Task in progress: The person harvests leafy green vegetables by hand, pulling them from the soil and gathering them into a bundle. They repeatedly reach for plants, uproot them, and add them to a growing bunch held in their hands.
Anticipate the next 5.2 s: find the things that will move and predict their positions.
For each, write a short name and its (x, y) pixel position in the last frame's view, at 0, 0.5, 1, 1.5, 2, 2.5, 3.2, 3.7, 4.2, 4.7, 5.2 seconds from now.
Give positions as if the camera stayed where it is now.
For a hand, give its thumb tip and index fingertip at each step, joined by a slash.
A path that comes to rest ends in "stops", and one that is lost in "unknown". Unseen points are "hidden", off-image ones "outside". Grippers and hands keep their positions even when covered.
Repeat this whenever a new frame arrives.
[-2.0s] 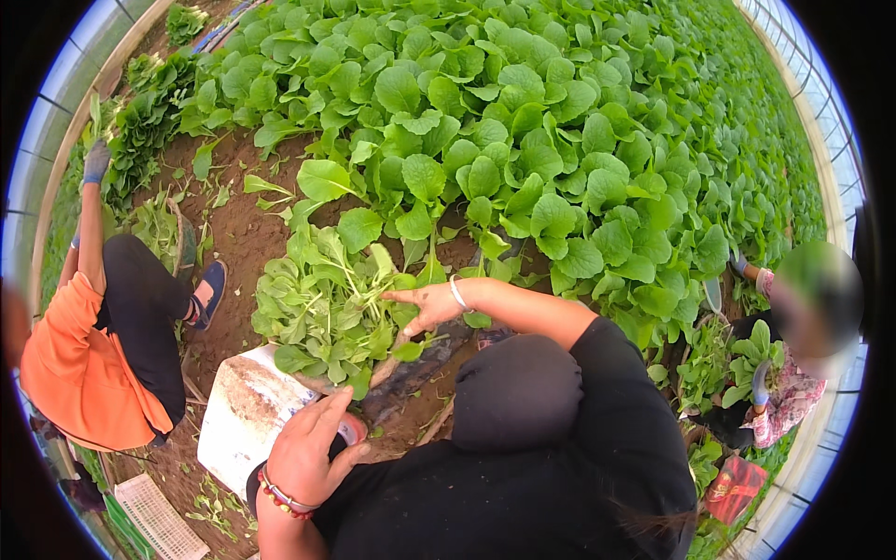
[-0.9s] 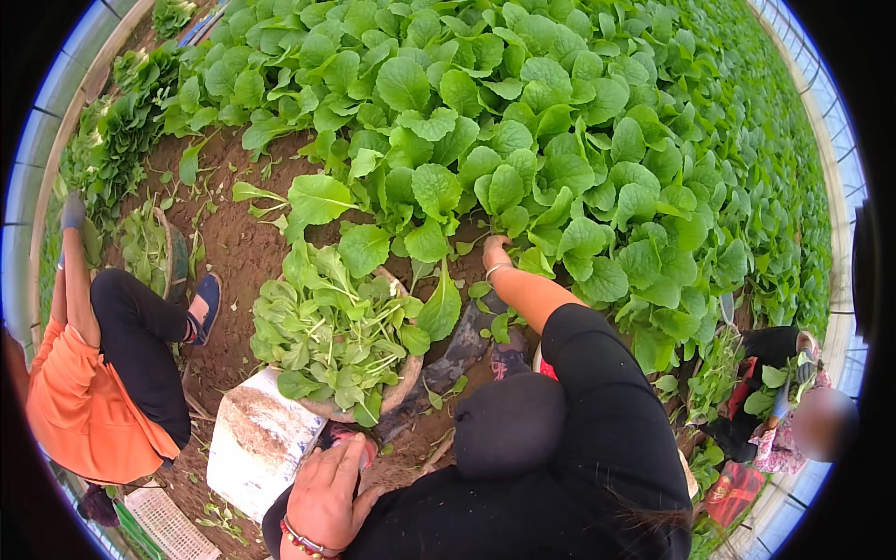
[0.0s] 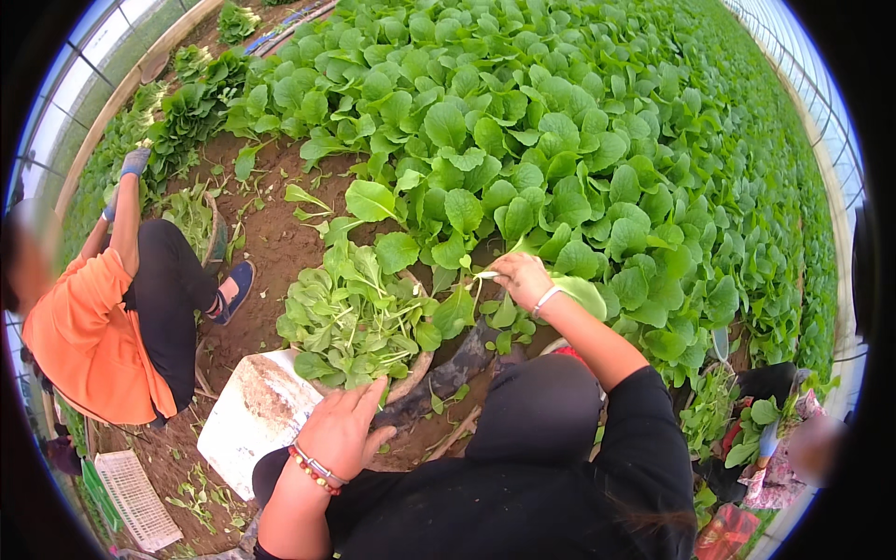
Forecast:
bunch of leafy greens: (549, 284) (435, 259) (334, 330) (345, 339) (305, 346) (297, 353) (325, 348) (307, 382) (315, 413) (311, 399) (302, 397)
left hand: (386, 431)/(380, 379) (357, 362)/(337, 325) (360, 345)/(353, 324) (357, 347)/(349, 339) (311, 353)/(306, 322) (293, 361)/(292, 324) (321, 350)/(319, 315) (326, 376)/(321, 365) (339, 411)/(330, 399) (341, 406)/(332, 384) (309, 370)/(317, 354)
right hand: (501, 277)/(497, 268) (440, 253)/(417, 234) (341, 341)/(316, 309) (373, 265)/(356, 258) (343, 326)/(333, 297) (341, 325)/(330, 308) (372, 301)/(362, 291) (454, 276)/(436, 275) (456, 290)/(453, 281) (460, 286)/(458, 277) (436, 261)/(424, 263)

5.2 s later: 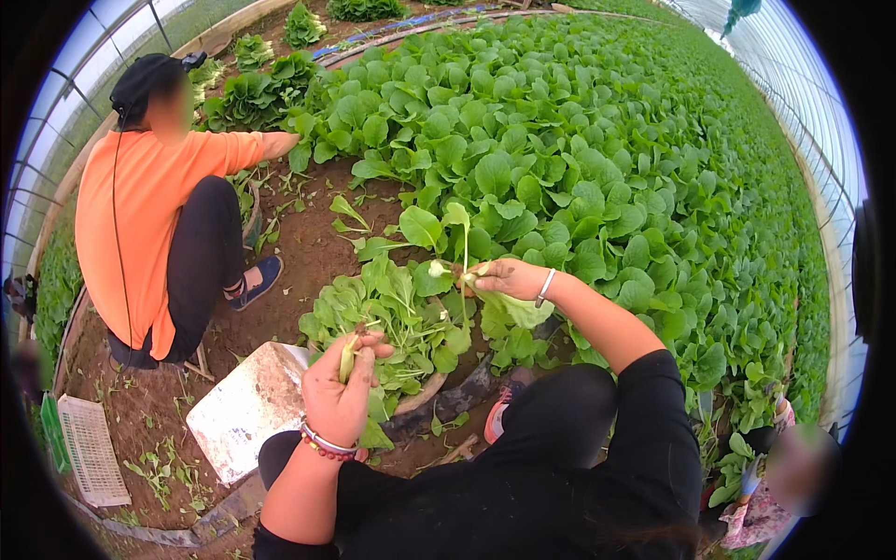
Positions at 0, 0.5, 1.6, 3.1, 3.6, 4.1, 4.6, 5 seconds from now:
bunch of leafy greens: (356, 375) (408, 347) (363, 332) (381, 376) (390, 370) (397, 367) (394, 379) (390, 355)
left hand: (370, 351)/(379, 338) (431, 353)/(431, 324) (374, 355)/(371, 326) (365, 354)/(363, 350) (380, 356)/(375, 352) (391, 352)/(386, 347) (399, 343)/(403, 333) (406, 337)/(407, 306)
right hand: (476, 288)/(464, 288) (433, 297)/(417, 271) (426, 338)/(417, 287) (532, 304)/(530, 299) (525, 325)/(528, 321) (532, 320)/(536, 333) (517, 306)/(512, 293) (420, 301)/(403, 278)

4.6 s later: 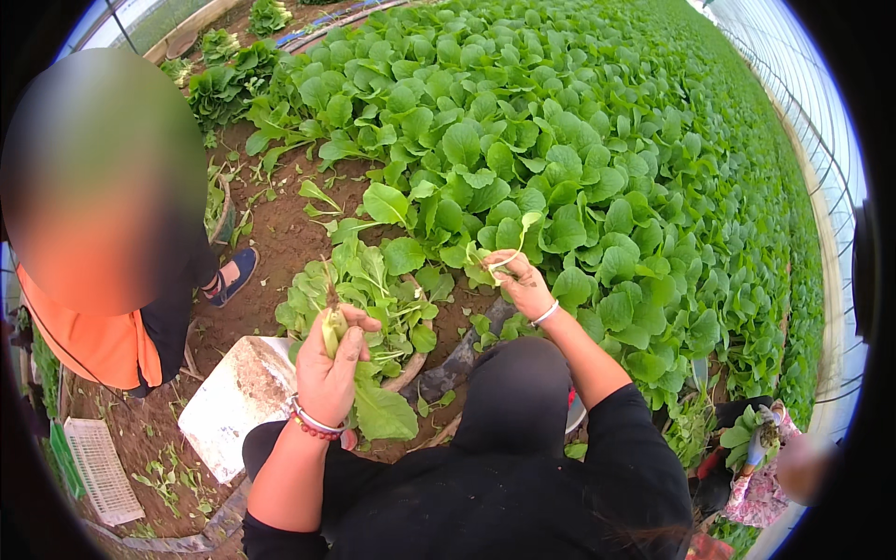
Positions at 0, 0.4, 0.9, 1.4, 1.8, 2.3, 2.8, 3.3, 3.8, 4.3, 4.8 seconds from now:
bunch of leafy greens: (356, 367) (351, 342) (317, 335) (343, 333) (349, 348) (355, 365) (356, 347) (366, 347) (381, 373) (367, 334) (339, 340)
left hand: (357, 330)/(363, 318) (365, 322)/(363, 290) (345, 332)/(336, 308) (359, 337)/(348, 310) (376, 335)/(346, 286) (342, 349)/(340, 346) (338, 340)/(330, 341) (353, 336)/(347, 333) (390, 340)/(394, 331) (387, 338)/(380, 320) (374, 340)/(378, 322)
right hand: (493, 280)/(487, 267) (378, 283)/(360, 261) (392, 234)/(389, 228) (370, 275)/(354, 260) (367, 321)/(356, 305) (455, 305)/(456, 301) (492, 293)/(494, 285) (498, 294)/(498, 289) (448, 229)/(434, 210) (373, 253)/(361, 231) (433, 195)/(422, 199)

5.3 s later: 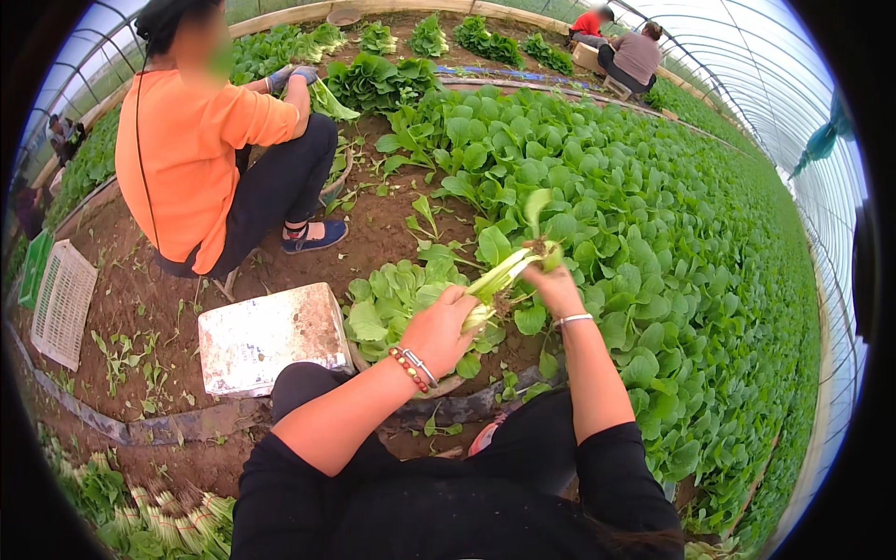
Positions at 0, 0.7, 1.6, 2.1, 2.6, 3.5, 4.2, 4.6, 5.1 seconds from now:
bunch of leafy greens: (455, 305) (449, 325) (440, 347) (427, 339) (433, 341) (466, 325) (432, 322) (440, 326) (440, 330)
left hand: (479, 326)/(474, 308) (447, 287)/(453, 280) (467, 369)/(462, 350) (436, 360)/(430, 342) (449, 363)/(446, 345) (484, 327)/(481, 303) (455, 315)/(446, 300) (458, 318)/(452, 296) (460, 321)/(449, 299)
right hand: (538, 270)/(538, 252) (485, 308)/(476, 287) (508, 369)/(509, 366) (472, 334)/(471, 327) (484, 334)/(487, 331) (500, 263)/(505, 240) (486, 284)/(487, 267) (486, 284)/(478, 272) (530, 258)/(524, 249)

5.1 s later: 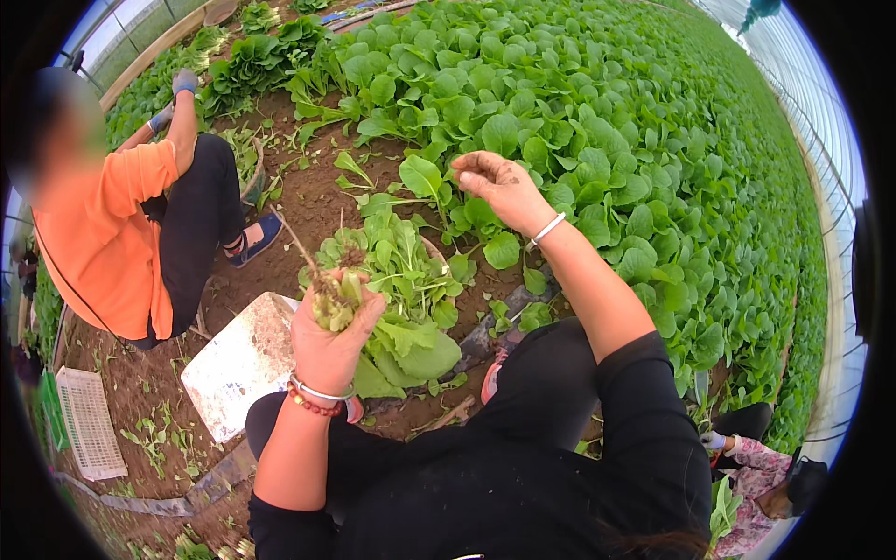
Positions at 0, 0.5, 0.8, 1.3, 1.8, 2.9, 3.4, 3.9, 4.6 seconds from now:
bunch of leafy greens: (364, 322) (367, 334) (369, 324) (390, 328) (412, 316) (372, 311) (354, 308) (369, 333) (358, 342)
left hand: (384, 303)/(363, 281) (385, 341)/(372, 322) (387, 337)/(374, 318) (415, 332)/(405, 311) (432, 302)/(401, 242) (387, 296)/(367, 257) (369, 299)/(345, 261) (389, 345)/(371, 285) (408, 369)/(401, 334)
right hand: (459, 187)/(451, 177) (470, 274)/(466, 262) (480, 262)/(478, 257) (481, 261)/(477, 252) (441, 210)/(425, 165) (412, 246)/(404, 228) (367, 327)/(359, 241) (376, 376)/(343, 310) (431, 247)/(432, 246)

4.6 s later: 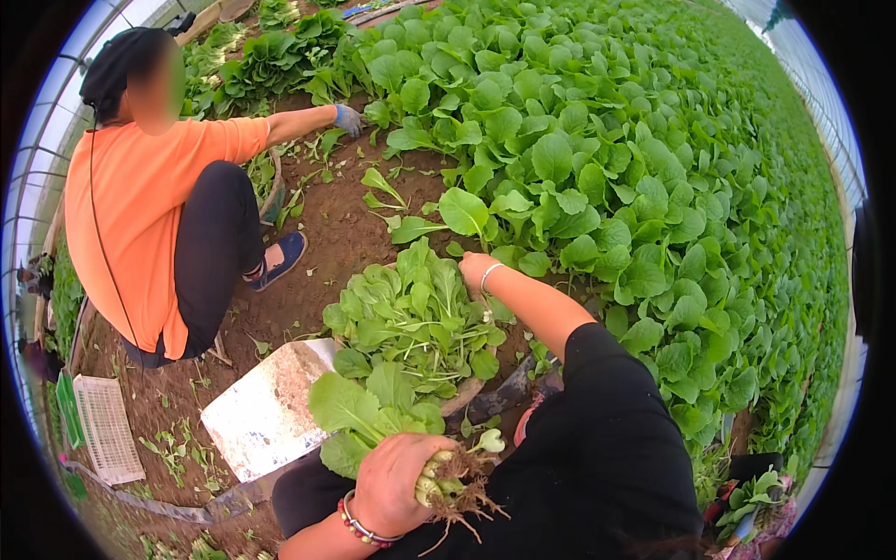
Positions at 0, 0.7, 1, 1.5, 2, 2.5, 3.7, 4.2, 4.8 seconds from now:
bunch of leafy greens: (399, 448) (405, 420) (436, 427) (473, 398) (378, 406) (361, 407) (431, 418) (406, 390) (422, 387)
left hand: (453, 474)/(448, 444) (453, 451)/(444, 419) (486, 447)/(480, 408) (507, 405)/(489, 344) (434, 405)/(428, 378) (425, 408)/(411, 367) (430, 418)/(424, 403) (412, 425)/(407, 412) (433, 411)/(432, 389)
right hand: (469, 278)/(470, 276) (483, 275)/(488, 264) (493, 228)/(491, 222) (522, 262)/(510, 253) (592, 228)/(586, 226) (463, 319)/(438, 296) (560, 287)/(557, 279) (548, 291)/(552, 284) (543, 306)/(541, 297)

